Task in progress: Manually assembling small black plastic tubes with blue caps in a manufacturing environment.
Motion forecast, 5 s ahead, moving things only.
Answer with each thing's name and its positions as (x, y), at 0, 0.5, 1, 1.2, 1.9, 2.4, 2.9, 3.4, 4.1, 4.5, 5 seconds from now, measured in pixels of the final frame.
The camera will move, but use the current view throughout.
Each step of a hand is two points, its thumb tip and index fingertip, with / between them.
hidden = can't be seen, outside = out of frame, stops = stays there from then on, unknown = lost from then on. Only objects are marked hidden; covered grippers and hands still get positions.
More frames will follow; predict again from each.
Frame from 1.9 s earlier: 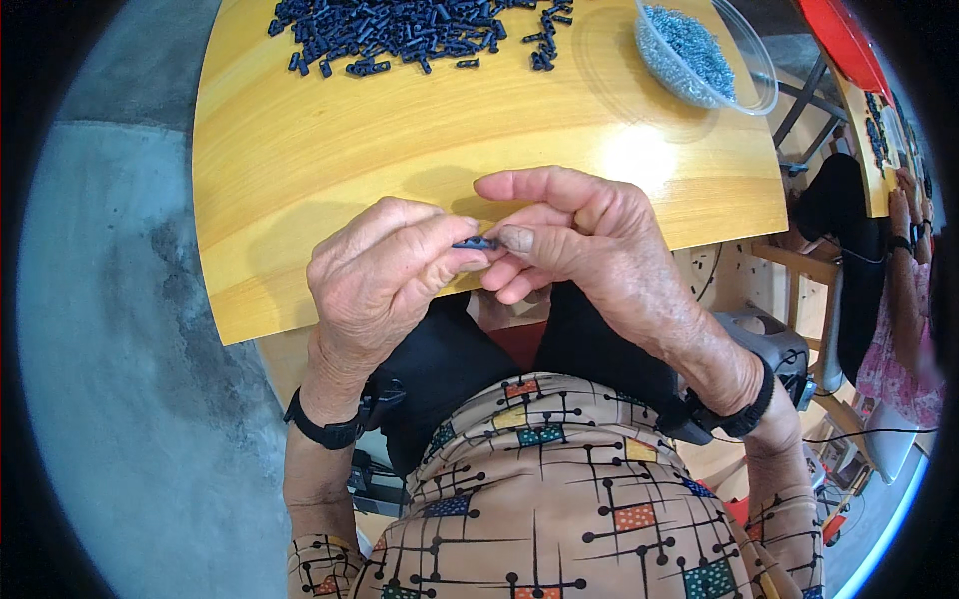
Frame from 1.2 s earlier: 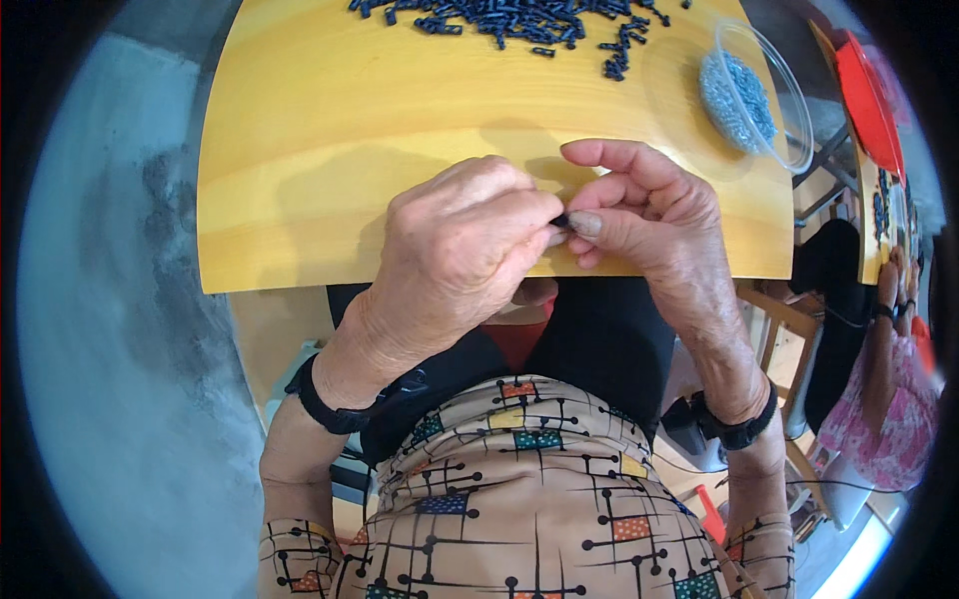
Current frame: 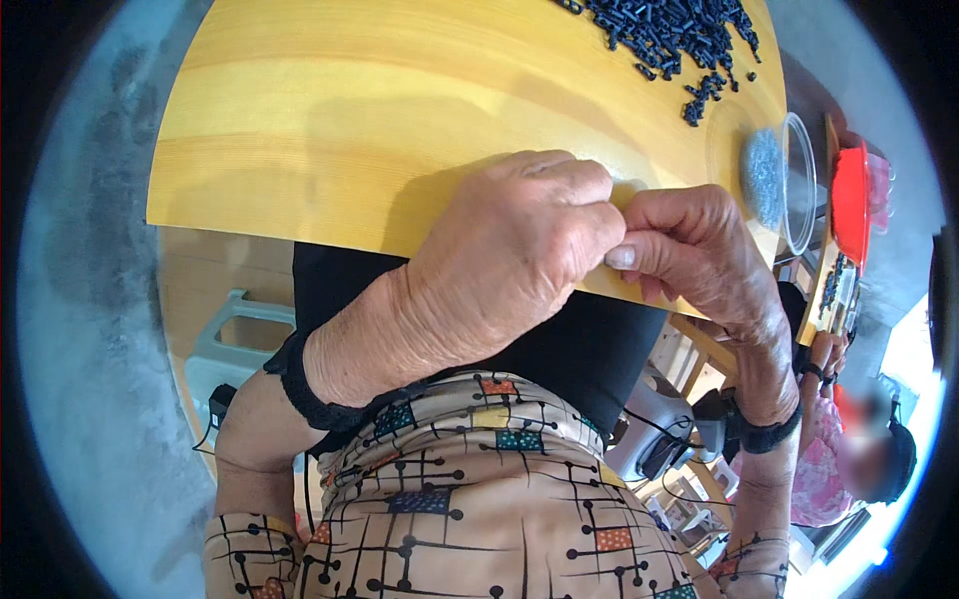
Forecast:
small black plastic tube assembly: hidden hidden (624, 239) (635, 271) (628, 305) (630, 298) (598, 267) (638, 303) hidden hidden hidden
small black plastic tube: (644, 72) (644, 72) (644, 72) (644, 72) (644, 72) (644, 72) (644, 72) (644, 72) (644, 72) (625, 70) (631, 48)
left hand: (580, 245)/(592, 236) (585, 240)/(599, 230) (595, 245)/(617, 229) (602, 269)/(634, 258) (609, 309)/(639, 301) (616, 299)/(645, 290) (563, 268)/(624, 241) (616, 305)/(662, 289) (633, 81)/(651, 58) (627, 79)/(632, 65) (625, 52)/(627, 49)
right hand: (604, 254)/(619, 265) (603, 254)/(611, 259) (648, 266)/(637, 248) (645, 282)/(631, 255) (661, 302)/(626, 296) (653, 281)/(615, 293) (622, 259)/(578, 262) (654, 306)/(624, 292) (803, 185)/(797, 172) (857, 247)/(857, 223) (696, 93)/(705, 71)

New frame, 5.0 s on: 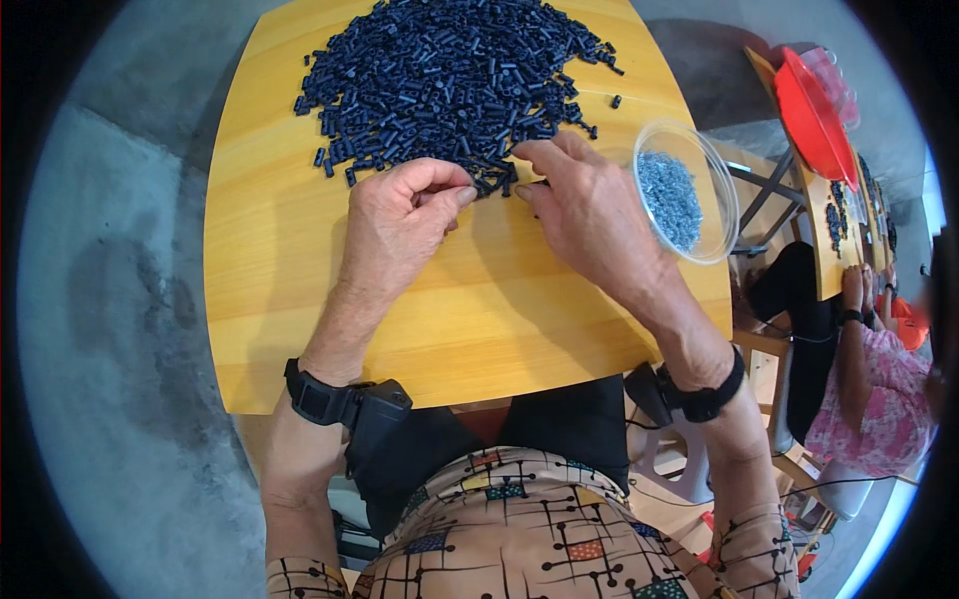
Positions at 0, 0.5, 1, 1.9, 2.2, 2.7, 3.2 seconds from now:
small black plastic tube: (469, 189) (468, 200) (513, 216) (500, 305) (491, 311) (499, 318) (550, 257)
left hand: (465, 197)/(466, 192) (468, 207)/(473, 188) (497, 212)/(520, 202) (480, 298)/(497, 282) (474, 309)/(485, 291) (482, 315)/(491, 294) (539, 256)/(545, 244)
right hand: (536, 190)/(536, 162) (524, 194)/(524, 176) (539, 228)/(513, 188) (659, 376)/(667, 352) (715, 359)/(726, 330) (755, 351)/(749, 329) (707, 189)/(720, 195)

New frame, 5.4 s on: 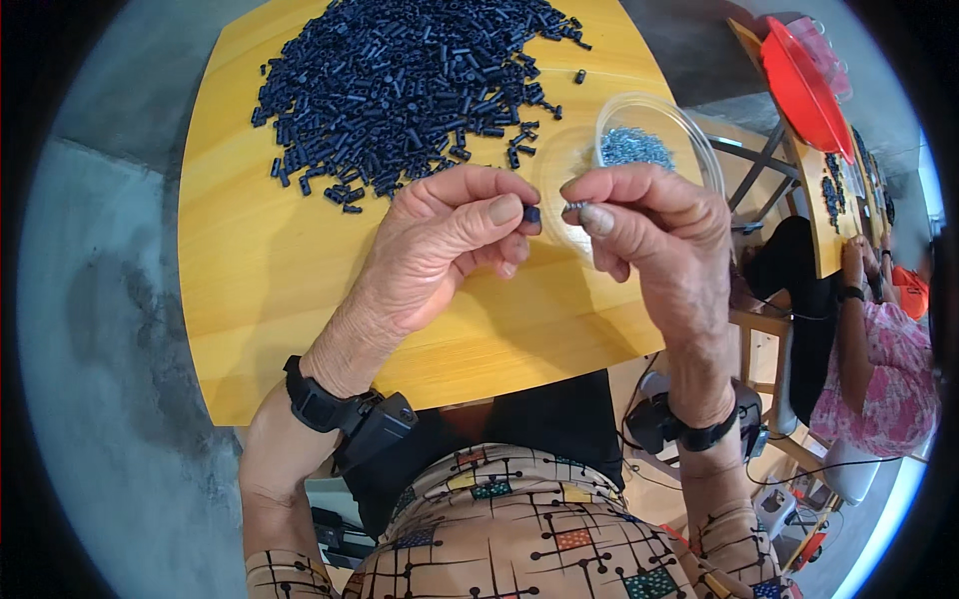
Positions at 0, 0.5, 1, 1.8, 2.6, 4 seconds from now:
small black plastic tube: (530, 214) (523, 212) (516, 203) (500, 268) (452, 407) (462, 438)
small metal spring: (575, 207) (548, 212) (530, 215) (518, 273) (470, 391) (488, 420)
left hand: (504, 200)/(521, 197) (505, 215)/(515, 188) (509, 203)/(520, 176) (503, 275)/(504, 225) (449, 411)/(453, 354) (458, 448)/(443, 401)
right hand: (582, 210)/(573, 190) (558, 220)/(553, 195) (542, 220)/(538, 201) (533, 278)/(532, 264) (480, 394)/(473, 381) (490, 424)/(487, 407)

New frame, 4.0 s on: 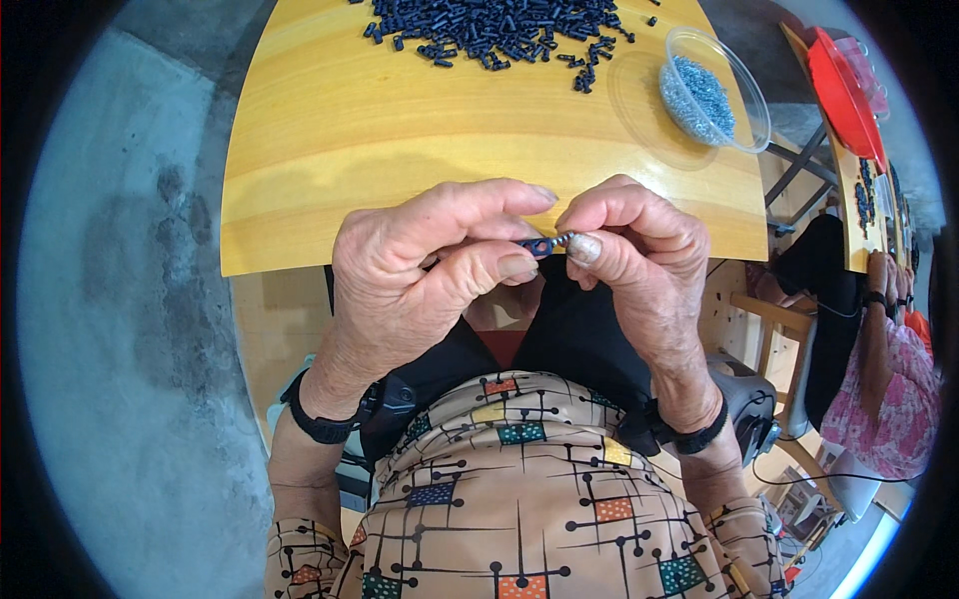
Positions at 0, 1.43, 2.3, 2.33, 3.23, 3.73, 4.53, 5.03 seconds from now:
small black plastic tube: (535, 247) (535, 244) (542, 267) (542, 267) (527, 264) (530, 279) (504, 263) (489, 226)
small metal spring: (563, 238) (570, 239) (551, 261) (551, 261) (535, 265) (539, 279) (515, 265) (484, 220)
left hand: (527, 263)/(524, 197) (517, 244)/(521, 230) (525, 264)/(529, 246) (525, 266)/(529, 246) (513, 264)/(513, 247) (514, 271)/(516, 256) (485, 257)/(492, 245) (471, 222)/(480, 215)
right hand: (566, 241)/(564, 224) (571, 242)/(564, 219) (562, 252)/(556, 240) (562, 252)/(556, 240) (553, 251)/(537, 248) (549, 264)/(534, 252) (524, 258)/(505, 243) (505, 220)/(494, 210)

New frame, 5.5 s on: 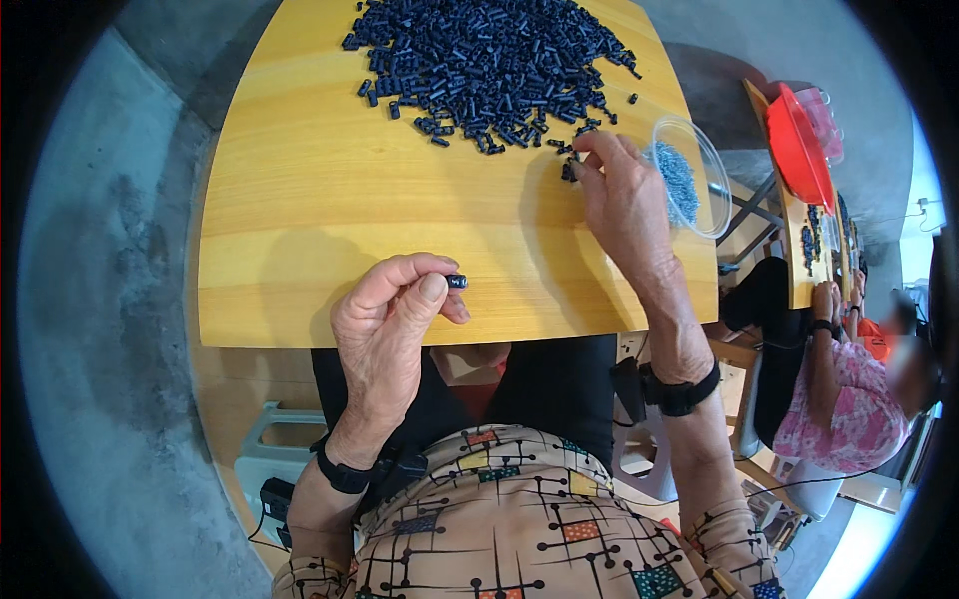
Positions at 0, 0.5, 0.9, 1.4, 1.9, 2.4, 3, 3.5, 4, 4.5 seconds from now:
small black plastic tube: (454, 280) (457, 282) (460, 278) (491, 299) (498, 312) (501, 302) (493, 300) (489, 300) (490, 306) (528, 340)
small black plastic plunger cap: hidden hidden (570, 128) (506, 301) (505, 312) (506, 308) (508, 303) (509, 304) (510, 308) (545, 341)
left hand: (436, 278)/(447, 267) (442, 278)/(453, 267) (441, 274)/(451, 263) (475, 293)/(478, 283) (488, 304)/(487, 297) (494, 297)/(490, 292) (489, 308)/(491, 285) (489, 309)/(487, 288) (495, 318)/(490, 298) (532, 352)/(519, 331)
right hand: (586, 168)/(587, 152) (562, 143)/(566, 140) (572, 132)/(577, 129) (515, 294)/(510, 291) (516, 308)/(519, 309) (513, 296)/(512, 302) (522, 293)/(516, 297) (526, 296)/(513, 297) (525, 301)/(514, 302) (561, 327)/(544, 324)

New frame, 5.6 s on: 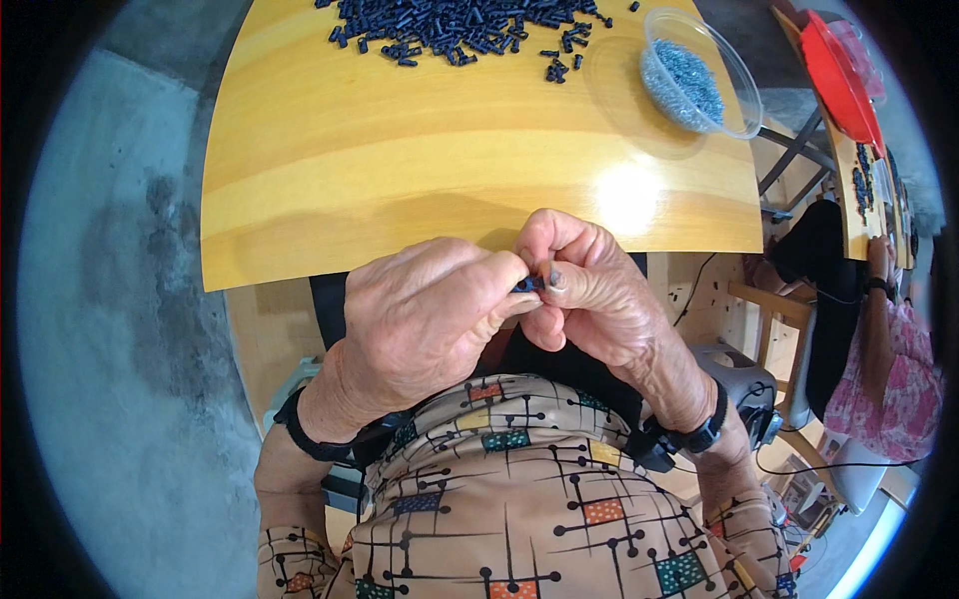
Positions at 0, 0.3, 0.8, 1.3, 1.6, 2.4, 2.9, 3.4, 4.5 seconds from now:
small black plastic tube: (523, 285) (514, 288) (523, 228) (532, 257) (546, 253) (545, 282) (540, 283) (547, 269) (539, 269)
small black plastic plunger cap: (536, 283) (538, 263) (539, 229) (548, 257) (564, 253) hidden hidden (561, 267) (549, 270)
left hand: (532, 299)/(515, 270) (528, 298)/(505, 270) (532, 237)/(517, 213) (541, 266)/(529, 237) (551, 272)/(543, 234) (543, 298)/(544, 261) (545, 296)/(539, 268) (549, 285)/(537, 256) (551, 293)/(556, 251)
right hand: (549, 263)/(541, 267) (536, 266)/(531, 265) (554, 220)/(548, 222) (557, 235)/(538, 234) (583, 217)/(534, 234) (568, 243)/(531, 263) (550, 241)/(537, 266) (583, 221)/(542, 249) (566, 230)/(531, 255)

